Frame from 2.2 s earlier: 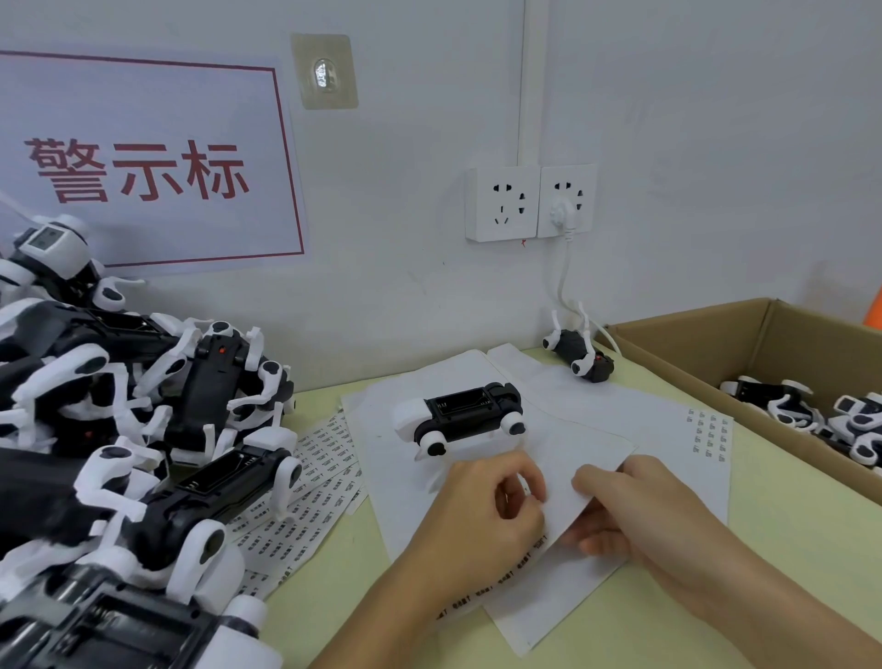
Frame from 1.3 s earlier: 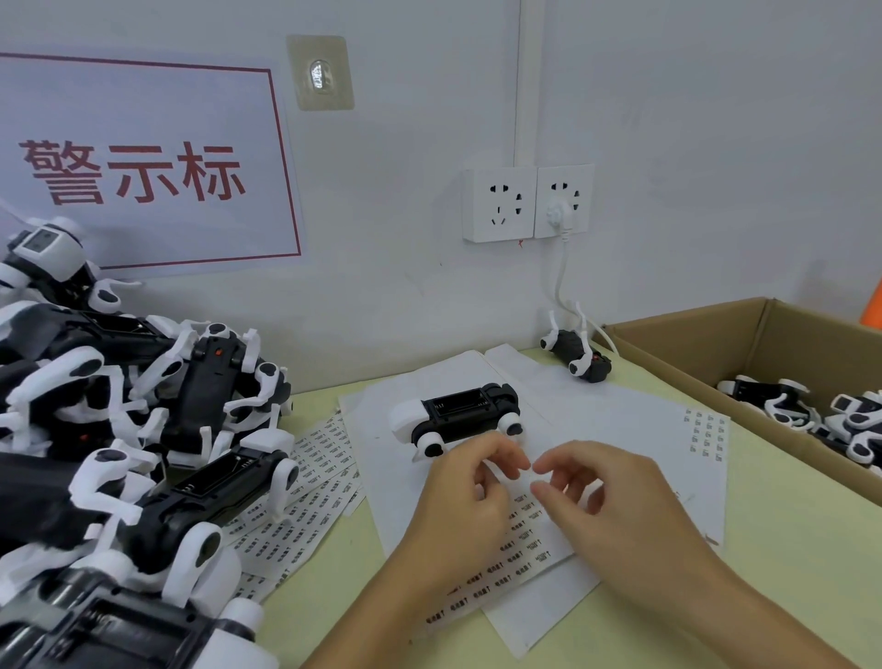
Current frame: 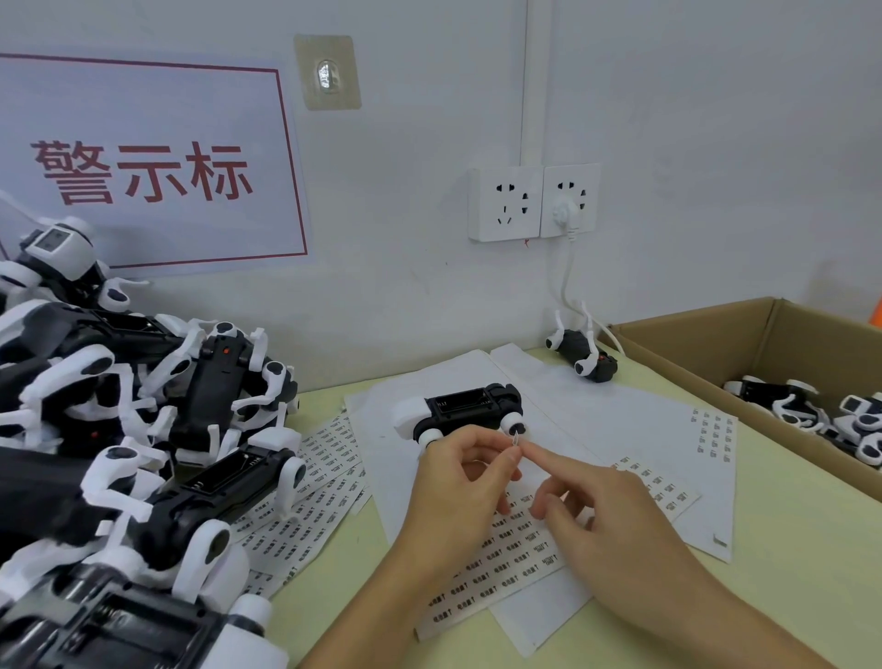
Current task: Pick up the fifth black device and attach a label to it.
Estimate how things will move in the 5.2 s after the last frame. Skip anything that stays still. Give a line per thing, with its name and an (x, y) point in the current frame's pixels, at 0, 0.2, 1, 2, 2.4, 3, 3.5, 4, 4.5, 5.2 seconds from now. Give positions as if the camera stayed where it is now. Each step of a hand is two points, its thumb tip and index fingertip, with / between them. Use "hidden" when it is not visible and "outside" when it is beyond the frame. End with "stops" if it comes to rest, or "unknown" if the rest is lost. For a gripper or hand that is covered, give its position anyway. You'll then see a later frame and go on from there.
black and white robot dog toy: (463, 412) (463, 412) (463, 412) (463, 412) (463, 412) (453, 415) (520, 451) (519, 467) (519, 473) (524, 476)
small white label sticker: (517, 440) (518, 440) (507, 441) (538, 473) (554, 463) (555, 457) (553, 445) (553, 446) (549, 451) (547, 453)
left hand: (514, 445)/(519, 447) (515, 446)/(518, 449) (496, 441)/(508, 455) (525, 470)/(531, 481) (549, 500)/(518, 529) (450, 449)/(434, 407) (556, 460)/(523, 424) (548, 467)/(530, 385) (541, 480)/(538, 387) (549, 480)/(548, 391)
right hand: (542, 495)/(502, 436) (540, 496)/(501, 434) (538, 496)/(494, 443) (544, 464)/(540, 480) (561, 456)/(556, 470) (561, 448)/(556, 462) (558, 439)/(551, 456) (557, 437)/(555, 458) (555, 440)/(552, 465) (551, 440)/(545, 465)

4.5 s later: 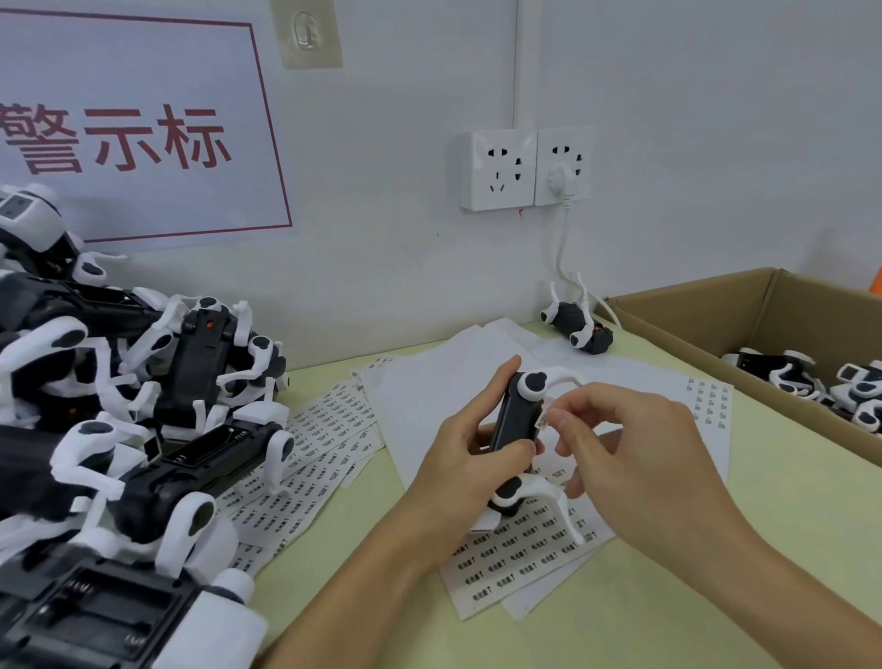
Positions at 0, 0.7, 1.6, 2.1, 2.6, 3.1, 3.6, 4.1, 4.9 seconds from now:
left hand: (534, 449)/(532, 355) (542, 448)/(542, 360) (544, 432)/(540, 360) (544, 436)/(541, 360) (544, 428)/(542, 357) (543, 428)/(544, 360) (544, 435)/(551, 363) stops

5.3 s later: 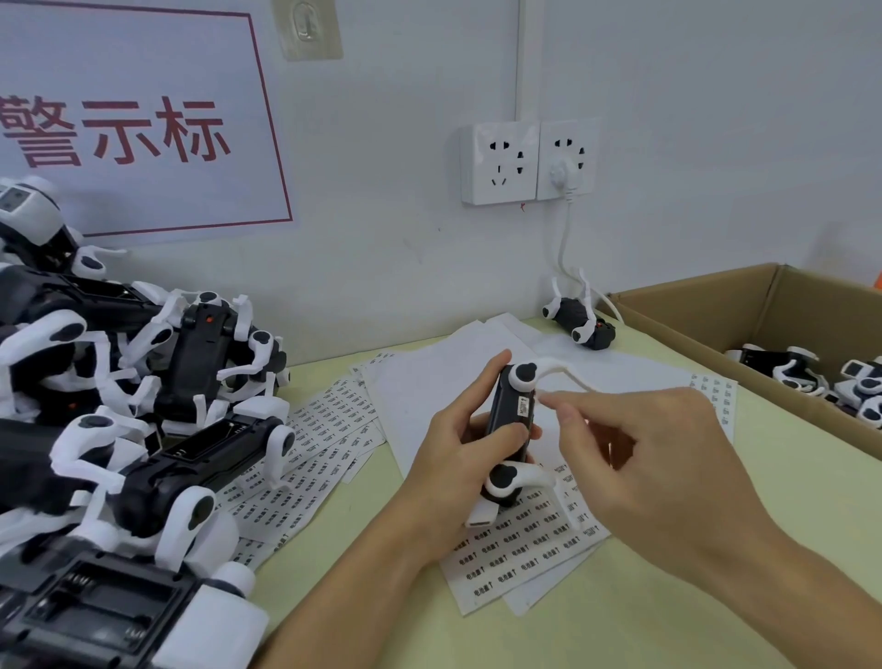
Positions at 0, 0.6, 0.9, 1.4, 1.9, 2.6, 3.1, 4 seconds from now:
small white label sticker: (522, 407) (514, 402) (515, 403) (505, 399) (503, 396) (518, 407) (529, 416) hidden
left hand: (528, 432)/(522, 350) (519, 430)/(515, 348) (519, 429)/(517, 352) (516, 424)/(513, 354) (508, 425)/(519, 361) (540, 452)/(539, 363) (531, 447)/(535, 361) (533, 442)/(538, 365)
right hand: (568, 412)/(553, 428) (545, 423)/(493, 401) (555, 419)/(525, 452) (556, 418)/(493, 399) (564, 411)/(499, 400) (528, 408)/(498, 418) (537, 416)/(505, 424) (524, 407)/(505, 423)

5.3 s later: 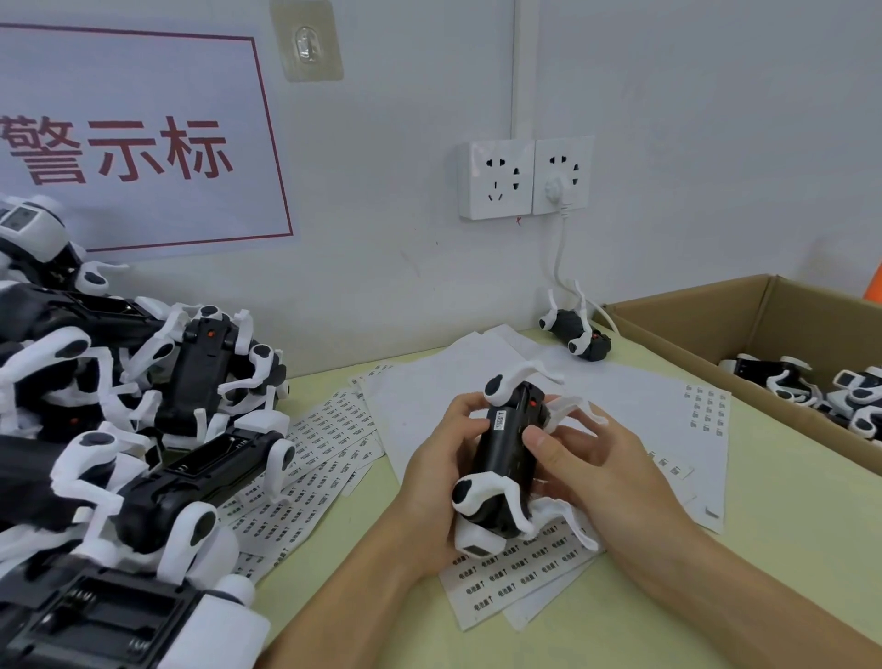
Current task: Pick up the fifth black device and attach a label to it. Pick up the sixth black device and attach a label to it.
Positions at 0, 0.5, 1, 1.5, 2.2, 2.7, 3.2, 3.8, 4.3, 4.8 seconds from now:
black and white robot dog toy: (506, 458) (515, 459) (513, 458) (519, 459) (541, 416) (525, 401) (544, 408) (525, 415) (567, 398) (829, 381)
small white label sticker: (499, 421) (500, 421) (502, 422) hidden hidden hidden (564, 416) (539, 438) (589, 395) hidden
left hand: (499, 424)/(519, 405) (518, 418)/(513, 422) (503, 426)/(519, 418) (510, 419)/(525, 414) (502, 392)/(514, 398) (468, 413)/(475, 396) (479, 429)/(487, 391) (471, 393)/(481, 403) (467, 399)/(486, 394) (471, 411)/(488, 405)
right hand: (526, 432)/(520, 413) (533, 429)/(532, 410) (532, 428)/(535, 421) (540, 433)/(535, 417) (579, 395)/(577, 409) (559, 420)/(555, 394) (589, 407)/(589, 391) (556, 439)/(543, 390) (606, 382)/(588, 402) (833, 379)/(804, 361)

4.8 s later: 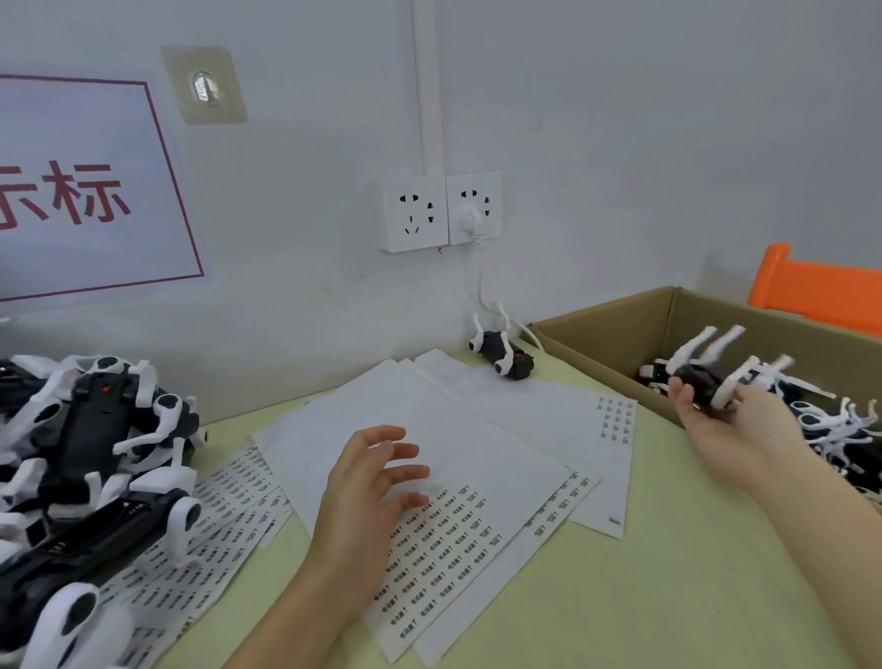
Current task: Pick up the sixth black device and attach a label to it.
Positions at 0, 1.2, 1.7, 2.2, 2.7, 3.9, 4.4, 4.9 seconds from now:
black and white robot dog toy: (83, 549) (83, 549) (96, 518) (382, 371) (409, 424) (405, 446) (395, 443) (367, 434)
white sheet of labels: (407, 483) (407, 483) (407, 483) (407, 483) (407, 483) (407, 483) (407, 483) (406, 513)
right hand: (712, 384)/(691, 368) (248, 507)/(247, 523) (129, 527)/(51, 509) (387, 378)/(391, 337) (467, 399)/(436, 395) (447, 466)/(419, 429) (496, 472)/(513, 416) (501, 489)/(517, 427)

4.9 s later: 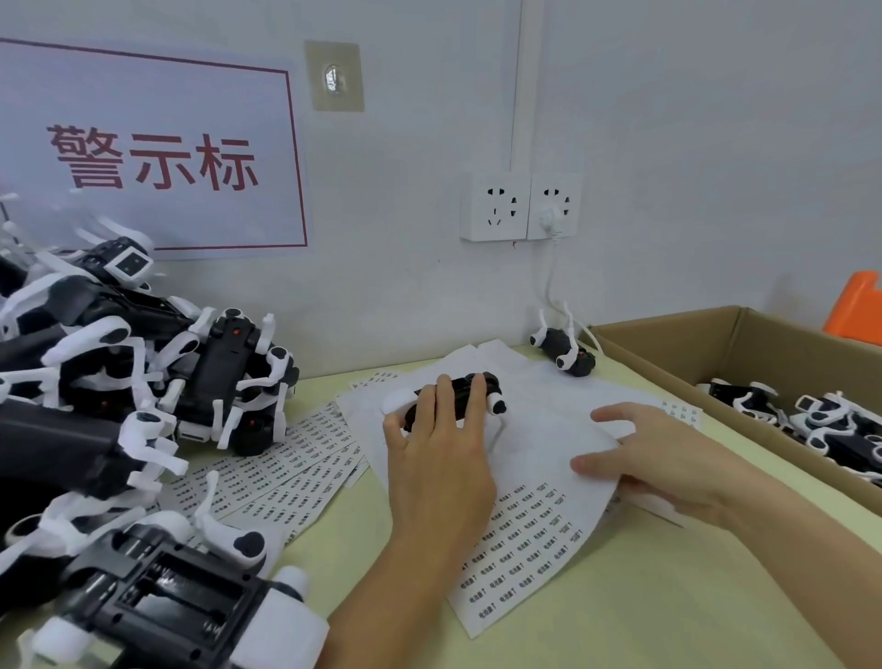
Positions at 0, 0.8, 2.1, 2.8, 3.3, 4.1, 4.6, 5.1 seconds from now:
black and white robot dog toy: (449, 399) (428, 398) stops
white sheet of labels: (482, 472) (464, 458) stops
left hand: (456, 450)/(470, 383) (583, 498)/(556, 425) (533, 438)/(521, 462) (529, 447)/(531, 471) (528, 448)/(532, 473) (543, 455)/(538, 477) (558, 457)/(536, 481) (544, 460)/(543, 484)
right hand: (569, 465)/(583, 414) (551, 422)/(564, 405) (544, 464)/(542, 455) (546, 466)/(561, 482) (545, 465)/(574, 476) (560, 476)/(584, 493) (563, 476)/(578, 496) (563, 477)/(569, 495)

